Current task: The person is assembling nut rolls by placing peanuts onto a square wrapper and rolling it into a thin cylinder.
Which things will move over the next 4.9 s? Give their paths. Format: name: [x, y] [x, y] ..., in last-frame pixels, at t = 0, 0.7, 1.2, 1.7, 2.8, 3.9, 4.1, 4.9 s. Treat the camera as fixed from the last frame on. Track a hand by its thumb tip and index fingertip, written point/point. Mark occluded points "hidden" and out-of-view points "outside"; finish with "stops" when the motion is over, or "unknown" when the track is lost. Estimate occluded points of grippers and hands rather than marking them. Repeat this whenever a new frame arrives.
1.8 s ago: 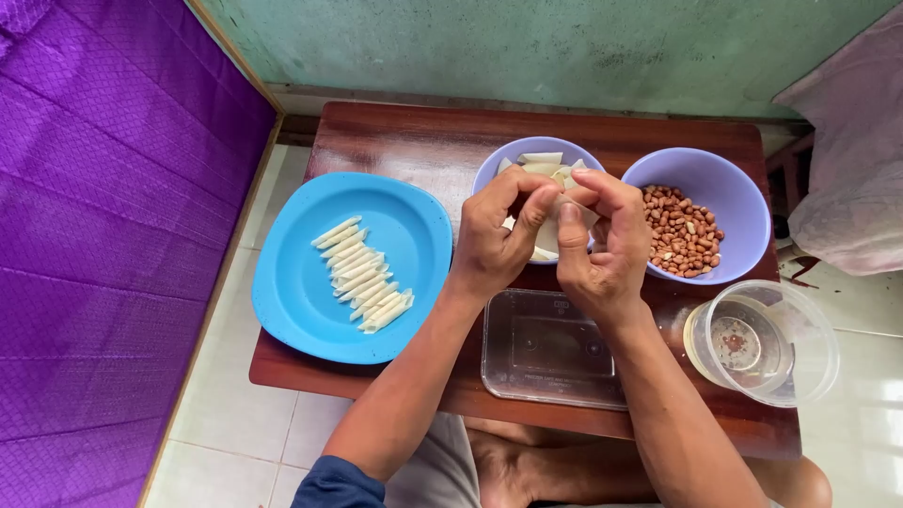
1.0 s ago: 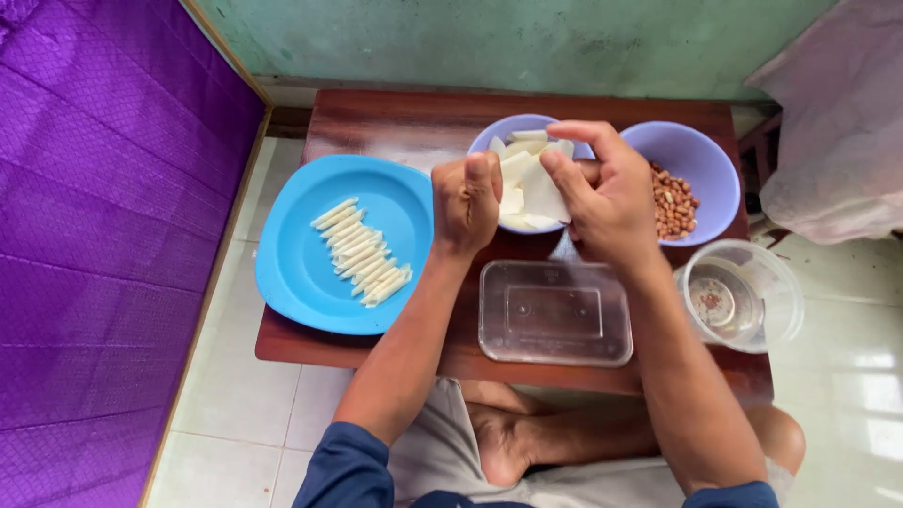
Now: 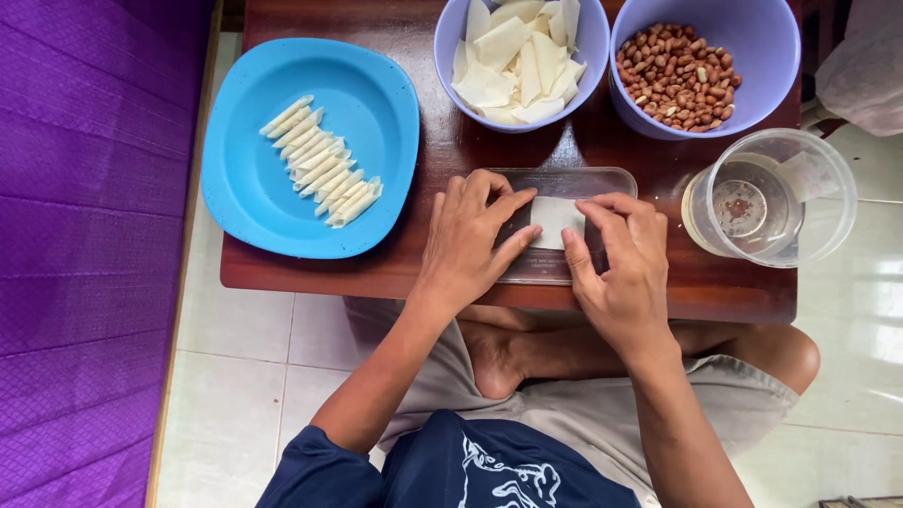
left hand: [535, 230]/[531, 198] [563, 247]/[551, 200] [546, 206]/[549, 203] [553, 208]/[558, 202] [556, 215]/[539, 238] [542, 208]/[531, 242] [541, 205]/[522, 245] [547, 213]/[514, 255]
right hand: [567, 229]/[574, 204] [554, 236]/[559, 231] [576, 205]/[580, 195] [568, 209]/[568, 203] [568, 203]/[562, 199] [566, 205]/[565, 212] [571, 207]/[560, 232] [558, 211]/[545, 234]

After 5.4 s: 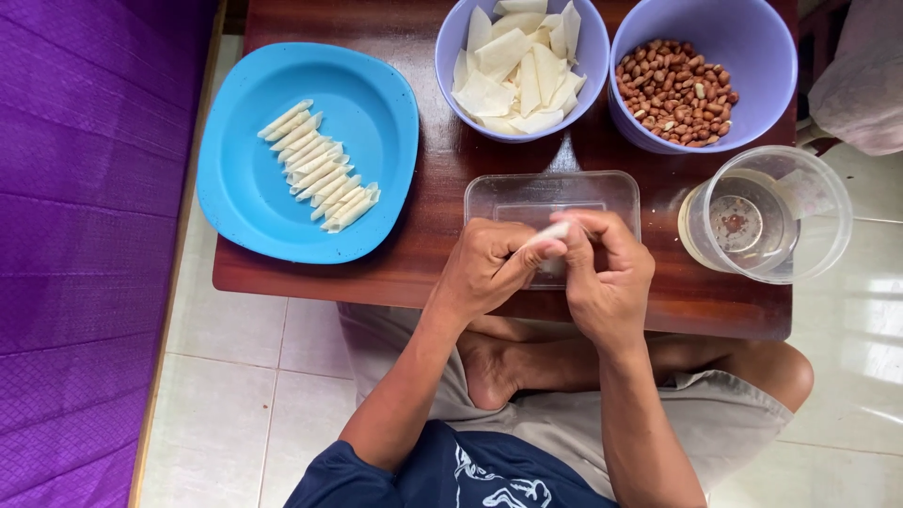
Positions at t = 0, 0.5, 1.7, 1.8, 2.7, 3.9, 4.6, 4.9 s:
white square wrapper: [547, 237] [558, 259] [548, 222] [549, 218] [552, 221] [569, 254] [583, 230] [558, 235]
left hand: [555, 241]/[523, 284] [573, 252]/[573, 252] [509, 205]/[520, 235] [516, 203]/[530, 214] [540, 225]/[541, 203] [576, 250]/[584, 237] [536, 223]/[558, 229] [554, 228]/[559, 243]
right hand: [564, 222]/[557, 217] [585, 238]/[583, 229] [588, 220]/[588, 231] [575, 224]/[579, 220] [556, 232]/[560, 226] [591, 244]/[589, 239] [609, 239]/[601, 227] [570, 243]/[580, 234]

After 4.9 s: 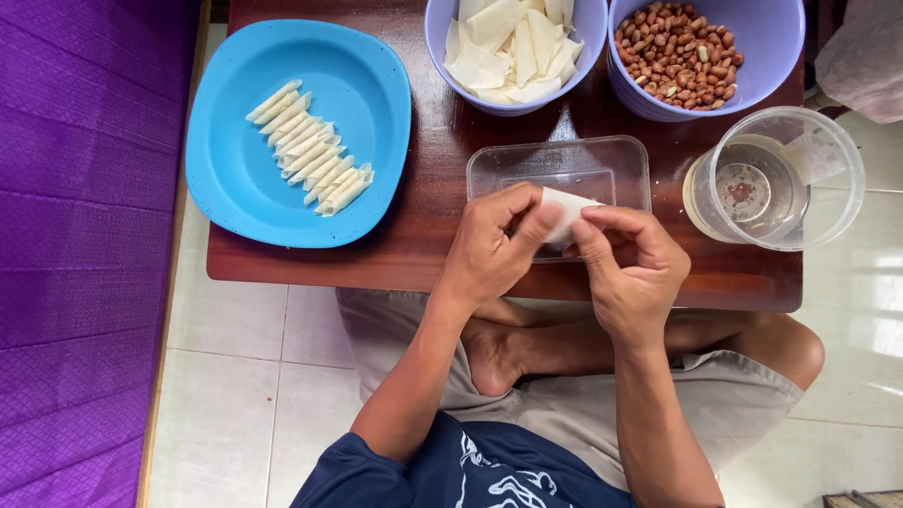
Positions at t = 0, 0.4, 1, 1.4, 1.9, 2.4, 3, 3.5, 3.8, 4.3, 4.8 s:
white square wrapper: [564, 213] [566, 218] [559, 237] [560, 231] [553, 232] [563, 230] [557, 227] [550, 232] [561, 223] [567, 225] [566, 215]
left hand: [561, 206]/[566, 222] [557, 217]/[570, 201] [554, 212]/[563, 197] [551, 212]/[557, 185] [547, 200]/[569, 192] [544, 216]/[565, 210] [553, 215]/[562, 187] [567, 215]/[572, 182] [538, 201]/[556, 179] [533, 216]/[569, 191] [538, 198]/[551, 194]
right hand: [577, 221]/[588, 212] [574, 218]/[604, 169] [582, 206]/[568, 198] [588, 210]/[588, 210] [570, 216]/[574, 203] [581, 220]/[578, 218] [594, 214]/[574, 233] [570, 222]/[578, 211] [591, 214]/[597, 205] [606, 214]/[598, 189] [574, 234]/[578, 192]

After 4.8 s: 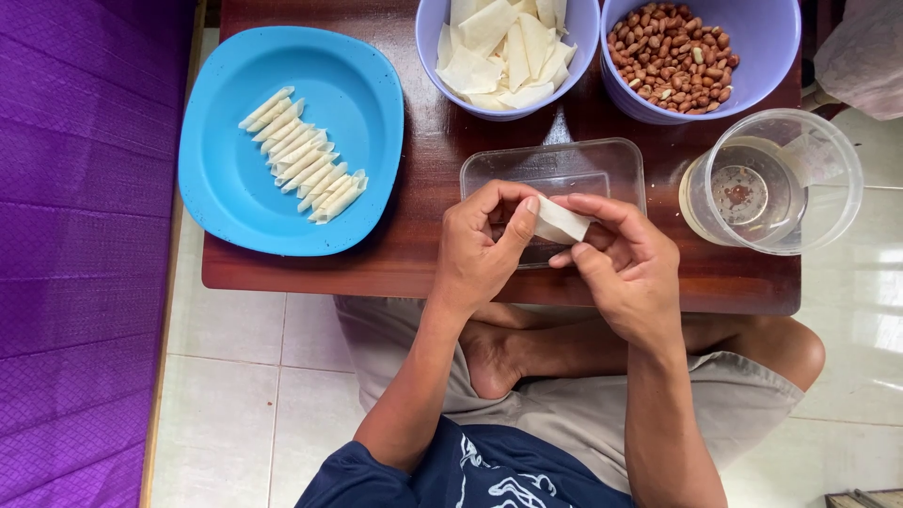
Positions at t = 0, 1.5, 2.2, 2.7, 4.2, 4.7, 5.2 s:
left hand: [532, 203]/[544, 200] [491, 192]/[505, 177] [503, 196]/[512, 184] [519, 210]/[525, 193] [606, 76]/[628, 49] [674, 58]/[723, 35] [572, 192]/[601, 176]
right hand: [569, 238]/[571, 197] [558, 209]/[554, 203] [563, 217]/[572, 185] [589, 233]/[592, 207] [708, 57]/[682, 37] [684, 95]/[676, 119] [618, 228]/[591, 227]

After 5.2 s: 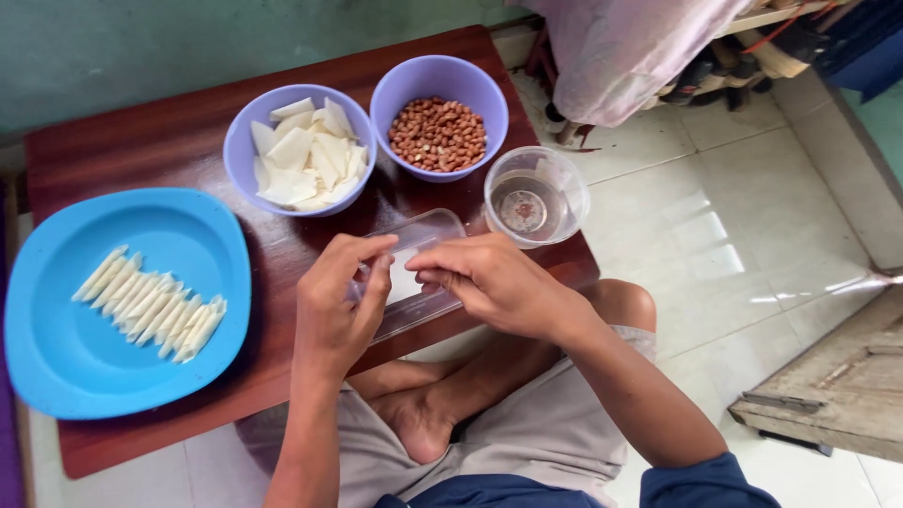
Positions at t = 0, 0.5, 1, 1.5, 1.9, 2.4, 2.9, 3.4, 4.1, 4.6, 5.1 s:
left hand: [384, 256]/[399, 237] [394, 312]/[384, 290] [387, 302]/[385, 295] [387, 293]/[384, 292] [399, 294]/[395, 283] [397, 300]/[397, 296] [397, 298]/[396, 295] [398, 296]/[395, 292] [398, 299]/[394, 282] [395, 291]/[393, 286] [394, 292]/[390, 295]
right hand: [425, 270]/[406, 277] [408, 282]/[406, 279] [409, 276]/[407, 270] [406, 272]/[402, 268] [410, 270]/[406, 267] [399, 284]/[398, 281] [402, 292]/[395, 282] [401, 290]/[399, 285] [403, 290]/[399, 281] [397, 285]/[400, 283] [398, 284]/[398, 283]

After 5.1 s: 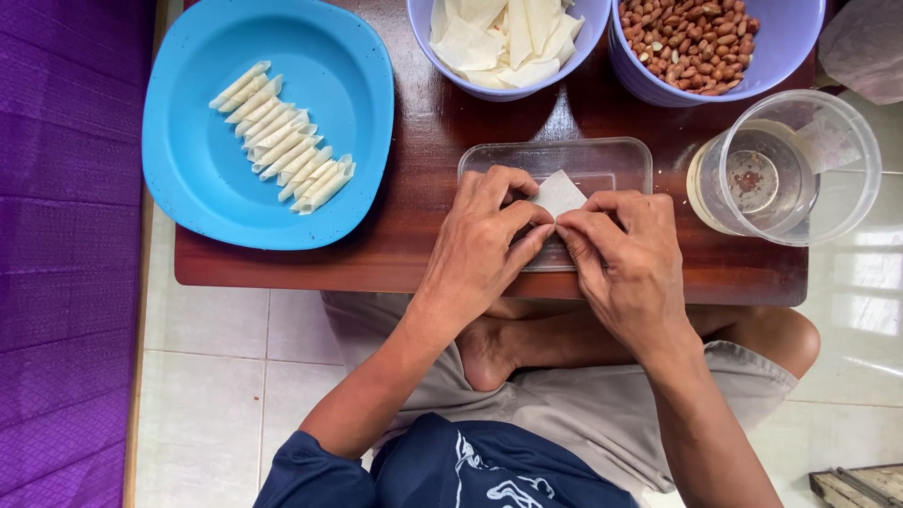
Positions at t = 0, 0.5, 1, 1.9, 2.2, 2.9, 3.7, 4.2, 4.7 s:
white square wrapper: [557, 195] [558, 196] [559, 194] [558, 198] [558, 197] [553, 195] [529, 181] [551, 230] [532, 258]
left hand: [550, 227]/[542, 228] [551, 222]/[542, 223] [550, 222]/[545, 220] [550, 216]/[543, 204] [547, 213]/[543, 209] [547, 208]/[543, 189] [507, 193]/[511, 169] [557, 250]/[547, 224] [531, 271]/[532, 248]
right hand: [560, 220]/[558, 218] [561, 224]/[564, 221] [562, 220]/[562, 215] [562, 211]/[562, 206] [562, 209]/[563, 205] [557, 201]/[555, 195] [549, 178]/[548, 172] [569, 241]/[540, 253] [539, 251]/[538, 267]

